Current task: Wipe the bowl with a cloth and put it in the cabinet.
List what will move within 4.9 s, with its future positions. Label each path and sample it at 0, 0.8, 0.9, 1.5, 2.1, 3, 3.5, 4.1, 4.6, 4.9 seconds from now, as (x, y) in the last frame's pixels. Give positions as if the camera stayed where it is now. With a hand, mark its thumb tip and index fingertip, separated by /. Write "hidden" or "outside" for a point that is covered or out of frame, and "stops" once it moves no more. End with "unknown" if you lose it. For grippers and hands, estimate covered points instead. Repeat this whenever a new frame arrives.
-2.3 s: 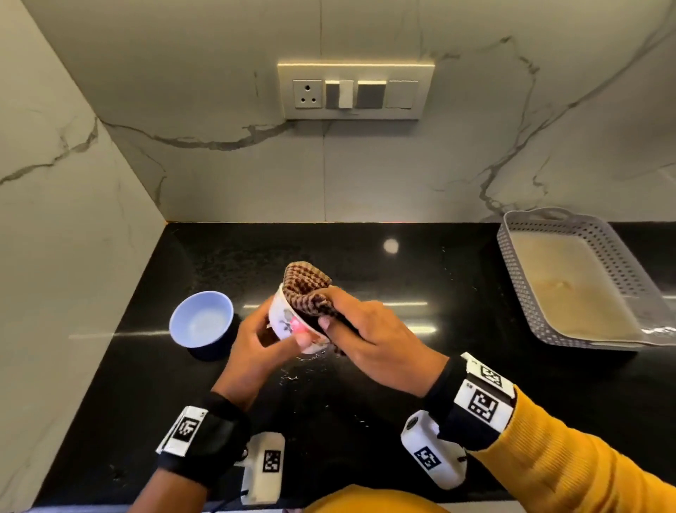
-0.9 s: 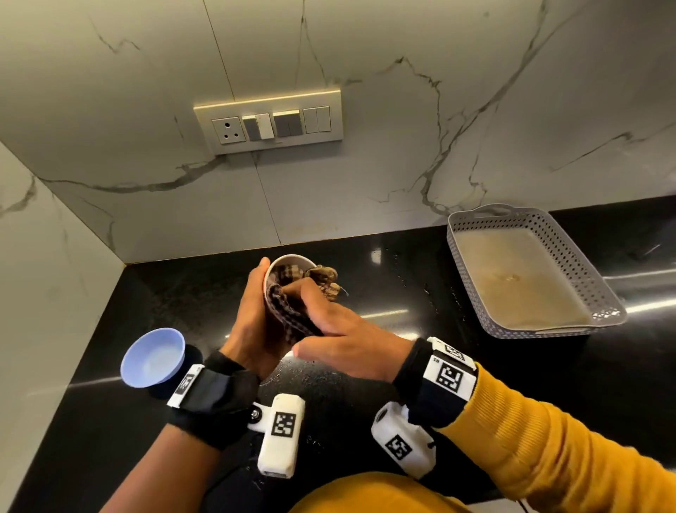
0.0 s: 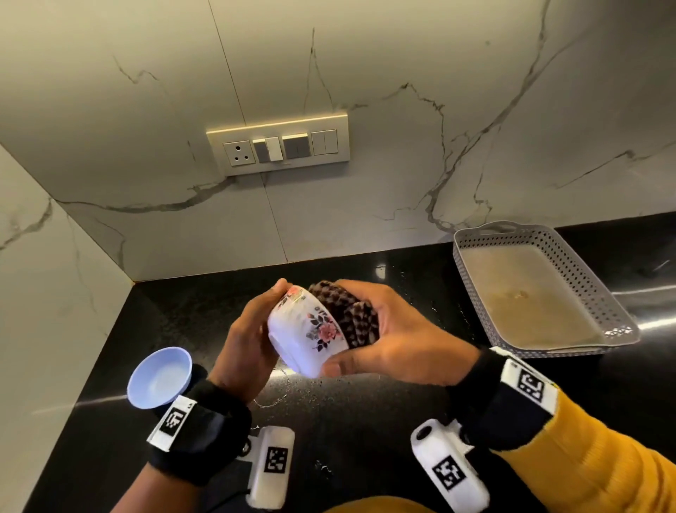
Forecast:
white floral bowl: (306, 332) hidden hidden hidden (286, 259) (283, 264) (311, 294) (289, 301) (272, 272) (262, 264)
brown checkered cloth: (349, 312) (303, 297) (301, 304) (313, 254) (311, 253) (316, 276) (333, 229) (296, 270) (300, 288) (279, 251)
left hand: (279, 284)/(314, 295) (233, 249)/(321, 268) (222, 243)/(315, 272) (237, 242)/(324, 236) (223, 245)/(308, 236) (259, 210)/(310, 240) (262, 244)/(325, 254) (266, 251)/(319, 255) (240, 216)/(287, 251) (231, 209)/(291, 229)
right hand: (324, 368)/(312, 310) (287, 326)/(286, 292) (290, 314)/(295, 273) (297, 278)/(307, 230) (301, 251)/(306, 205) (299, 238)/(332, 269) (335, 188)/(318, 212) (312, 311)/(282, 306) (317, 297)/(296, 307) (309, 311)/(270, 279)

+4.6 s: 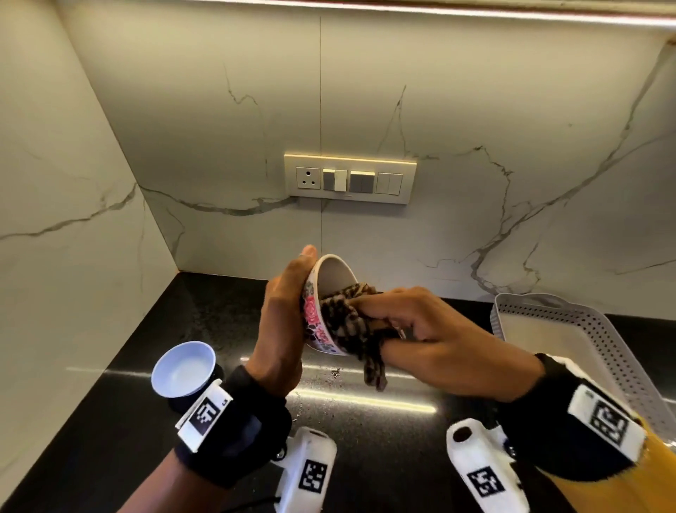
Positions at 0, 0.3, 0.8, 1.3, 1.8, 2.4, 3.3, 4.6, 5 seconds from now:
white floral bowl: (330, 303) (323, 292) (312, 263) (386, 299) (464, 343) (488, 277) outside outside hidden
brown checkered cloth: (357, 326) (341, 284) (382, 265) (473, 325) (540, 387) hidden hidden hidden hidden
left hand: (316, 246)/(345, 285) (308, 237)/(355, 266) (285, 215)/(317, 237) (359, 260)/(395, 274) (436, 301)/(474, 317) (448, 242)/(508, 252) outside outside outside
right hand: (371, 339)/(349, 343) (356, 348)/(326, 308) (386, 304)/(386, 264) (462, 327)/(471, 301) (542, 395)/(540, 371) (555, 349)/(558, 272) outside outside outside

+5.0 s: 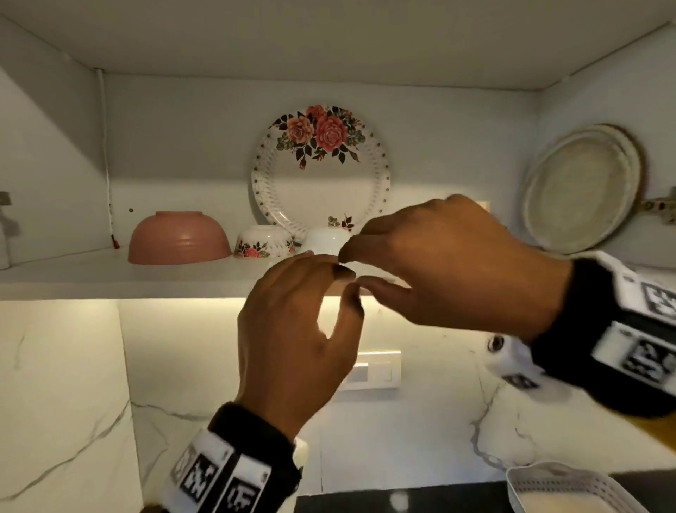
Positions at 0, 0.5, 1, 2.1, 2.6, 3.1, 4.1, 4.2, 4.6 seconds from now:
left hand: (359, 286)/(356, 272) outside outside outside outside outside outside outside (448, 512)/outside
right hand: (357, 275)/(348, 261) outside outside outside outside outside outside outside outside

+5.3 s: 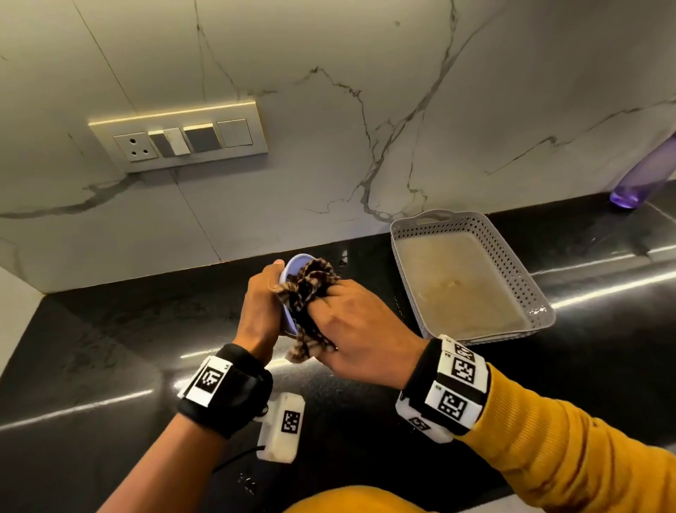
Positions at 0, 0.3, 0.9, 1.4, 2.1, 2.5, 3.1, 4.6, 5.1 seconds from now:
light blue bowl: (296, 291) (289, 296) (269, 284) (266, 316) (274, 284) (273, 278) (271, 269) (228, 240) (244, 228)
brown checkered cloth: (309, 301) (315, 280) (300, 236) (240, 268) (267, 230) (270, 254) (311, 242) (248, 219) (274, 213)
left hand: (280, 258)/(301, 277) (257, 258)/(297, 262) (224, 246)/(254, 263) (224, 254)/(258, 247) (172, 227)/(276, 234) (160, 222)/(273, 230) (168, 231)/(263, 242) (187, 182)/(227, 203) (226, 210)/(262, 215)
right hand: (304, 345)/(311, 322) (308, 326)/(302, 288) (303, 263)/(315, 240) (268, 295)/(241, 235) (280, 260)/(265, 209) (271, 326)/(238, 267) (277, 264)/(287, 238) (239, 201)/(258, 213) (266, 197)/(277, 209)

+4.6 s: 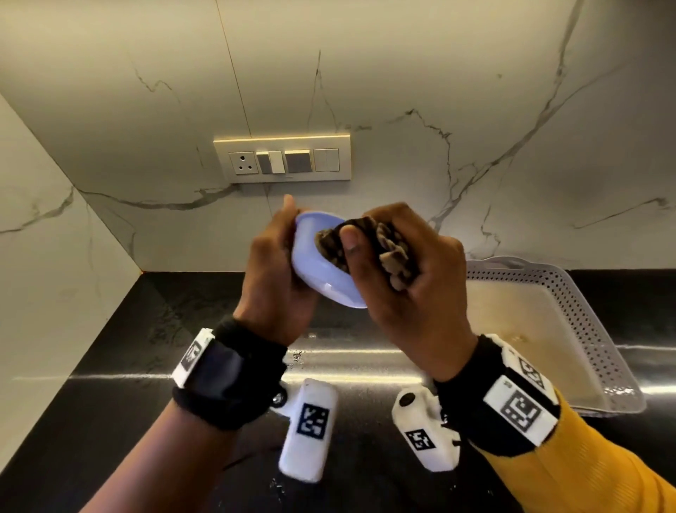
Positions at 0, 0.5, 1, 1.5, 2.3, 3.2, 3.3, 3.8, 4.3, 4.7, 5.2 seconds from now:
light blue bowl: (325, 259) (337, 251) (348, 262) (372, 263) (352, 312) (345, 288) (352, 295) (336, 286) (362, 295) (358, 230) (213, 53)
brown checkered cloth: (370, 251) (388, 247) (399, 257) (430, 243) (387, 272) (360, 295) (354, 314) (461, 299) (489, 352) (516, 373) (516, 373)
left hand: (297, 204)/(327, 226) (320, 231)/(353, 241) (326, 233)/(373, 244) (339, 227)/(390, 240) (338, 266)/(376, 279) (343, 244)/(359, 277) (346, 247)/(358, 282) (309, 251)/(335, 254) (331, 262)/(366, 270) (314, 199)/(358, 185) outside
right hand: (349, 230)/(358, 241) (370, 229)/(374, 240) (380, 243)/(383, 250) (414, 233)/(410, 237) (378, 300)/(395, 256) (355, 329)/(331, 294) (359, 329)/(336, 299) (474, 302)/(454, 278) (497, 368)/(479, 340) (435, 251)/(422, 251) (295, 18)/(348, 72)

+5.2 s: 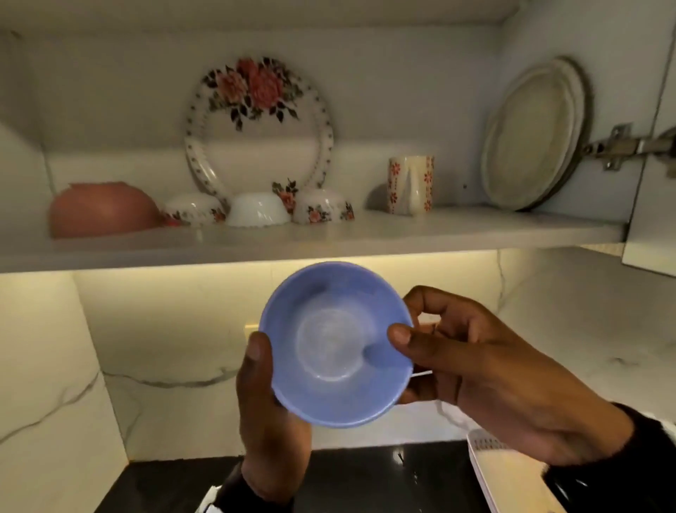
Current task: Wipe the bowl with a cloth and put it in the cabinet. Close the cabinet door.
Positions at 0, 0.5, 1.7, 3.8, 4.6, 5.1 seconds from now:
light blue bowl: (337, 344) (368, 173) (361, 204) hidden hidden hidden
brown cabinet door with paper sheet: (655, 190) (655, 190) (655, 190) (533, 82) (464, 80) (464, 87)
left hand: (287, 355)/(301, 310) (290, 268)/(277, 236) (281, 261)/(279, 246) unknown
right hand: (385, 335)/(398, 338) (401, 143)/(429, 144) (398, 229)/(389, 202) unknown

